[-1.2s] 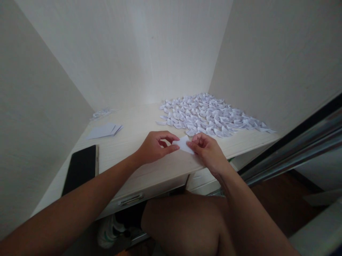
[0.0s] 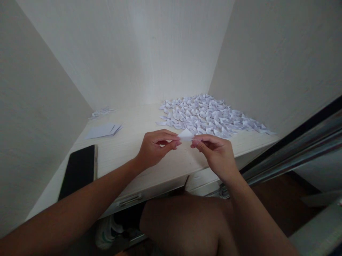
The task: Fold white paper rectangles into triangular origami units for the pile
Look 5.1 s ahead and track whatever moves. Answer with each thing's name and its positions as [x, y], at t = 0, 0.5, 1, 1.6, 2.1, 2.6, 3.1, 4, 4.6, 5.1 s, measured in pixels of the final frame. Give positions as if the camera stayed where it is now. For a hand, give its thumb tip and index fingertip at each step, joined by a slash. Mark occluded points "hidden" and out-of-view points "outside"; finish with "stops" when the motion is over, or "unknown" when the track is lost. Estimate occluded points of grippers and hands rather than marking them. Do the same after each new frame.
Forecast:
folded white paper piece: [186, 135] [181, 134] [181, 136] [182, 135] [185, 138] [184, 151] [185, 148] [184, 144] [182, 138] [180, 137]
left hand: [181, 143]/[181, 141] [181, 139]/[173, 133] [181, 139]/[172, 132] [177, 135]/[174, 134] [176, 137]/[175, 139] [182, 149]/[178, 145] [179, 145]/[181, 146] [177, 141]/[179, 144] [173, 136]/[177, 138] [173, 135]/[175, 137]
right hand: [191, 141]/[192, 141] [185, 136]/[189, 139] [179, 138]/[186, 135] [185, 137]/[186, 138] [195, 139]/[194, 139] [191, 151]/[188, 148] [193, 146]/[188, 146] [192, 143]/[186, 142] [190, 139]/[187, 140] [189, 140]/[184, 141]

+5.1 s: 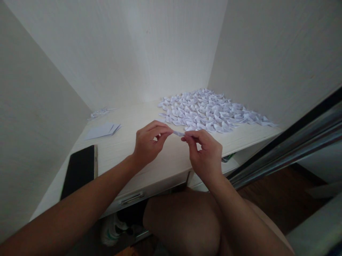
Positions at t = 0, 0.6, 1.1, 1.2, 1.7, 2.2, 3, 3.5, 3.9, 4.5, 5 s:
folded white paper piece: [178, 133] [187, 148] [188, 146] [189, 144] [188, 142] [186, 145] [183, 158] [184, 141] [180, 144] [179, 142] [182, 144]
left hand: [171, 131]/[173, 133] [181, 152]/[180, 150] [184, 148]/[189, 145] [184, 145]/[187, 145] [181, 137]/[185, 143] [178, 139]/[179, 147] [180, 149]/[183, 155] [187, 152]/[184, 144] [187, 151]/[183, 136] [185, 144]/[179, 132] [185, 143]/[183, 139]
right hand: [188, 135]/[183, 137] [189, 139]/[191, 139] [197, 141]/[195, 138] [198, 141]/[195, 137] [198, 138]/[195, 139] [196, 141]/[193, 144] [187, 155]/[188, 153] [191, 143]/[191, 130] [184, 144]/[186, 141] [182, 144]/[183, 140] [183, 144]/[183, 144]

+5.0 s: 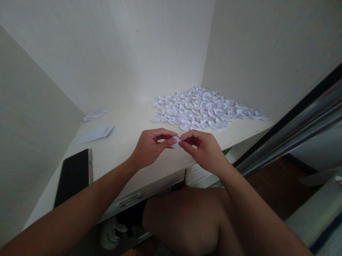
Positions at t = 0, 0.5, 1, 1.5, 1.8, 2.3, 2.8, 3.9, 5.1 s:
left hand: [179, 141]/[177, 137] [178, 141]/[174, 138] [176, 143]/[174, 142] [175, 141]/[175, 141] [174, 141]/[173, 142] [174, 137]/[168, 137] [174, 138]/[167, 136] [175, 140]/[172, 135] [177, 146]/[175, 131]
right hand: [178, 142]/[178, 142] [175, 144]/[177, 145] [176, 146]/[177, 149] [176, 145]/[172, 145] [177, 145]/[174, 147] [173, 139]/[176, 136] [174, 139]/[173, 141] [167, 145]/[168, 150] [174, 133]/[176, 140]

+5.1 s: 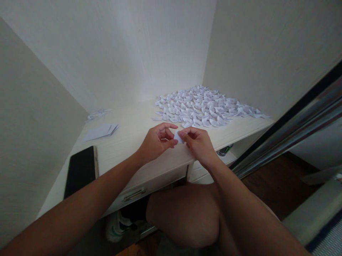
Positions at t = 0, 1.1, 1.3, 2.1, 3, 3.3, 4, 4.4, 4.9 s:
left hand: [179, 143]/[177, 128] [178, 140]/[176, 132] [178, 139]/[176, 133] [177, 134]/[176, 132] [178, 133]/[174, 130] [176, 134]/[173, 130] [178, 135]/[171, 132] [177, 135]/[170, 130] [178, 136]/[172, 135]
right hand: [176, 130]/[178, 137] [182, 141]/[181, 131] [179, 138]/[181, 135] [176, 129]/[180, 133] [177, 131]/[180, 131] [177, 132]/[182, 130] [176, 134]/[182, 130] [176, 132]/[183, 131] [179, 133]/[184, 132]

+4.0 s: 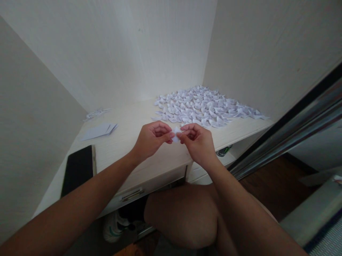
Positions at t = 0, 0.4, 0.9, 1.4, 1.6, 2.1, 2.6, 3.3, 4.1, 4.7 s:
left hand: [177, 135]/[170, 132] [176, 135]/[169, 130] [177, 136]/[171, 135] [178, 139]/[177, 132] [179, 139]/[177, 132] [178, 138]/[179, 134] [177, 135]/[178, 133] [176, 134]/[176, 133] [180, 139]/[175, 139] [175, 134]/[176, 128]
right hand: [175, 134]/[181, 130] [175, 132]/[182, 131] [177, 133]/[183, 132] [177, 138]/[177, 133] [180, 137]/[178, 132] [179, 137]/[178, 131] [180, 133]/[178, 134] [178, 132]/[178, 135] [177, 135]/[177, 141] [180, 134]/[180, 134]

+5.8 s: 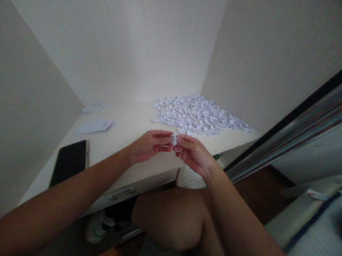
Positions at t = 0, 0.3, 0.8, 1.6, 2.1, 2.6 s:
folded white paper piece: [174, 140] [173, 143] [169, 140] [169, 137] [167, 135] [172, 137]
left hand: [172, 140]/[173, 136] [173, 142]/[172, 139] [172, 139]/[168, 135] [171, 136]/[168, 132] [172, 136]/[167, 136] [165, 127]/[166, 128]
right hand: [176, 138]/[176, 140] [173, 142]/[175, 142] [171, 139]/[168, 141] [171, 141]/[167, 132] [167, 138]/[172, 136] [174, 139]/[173, 137]

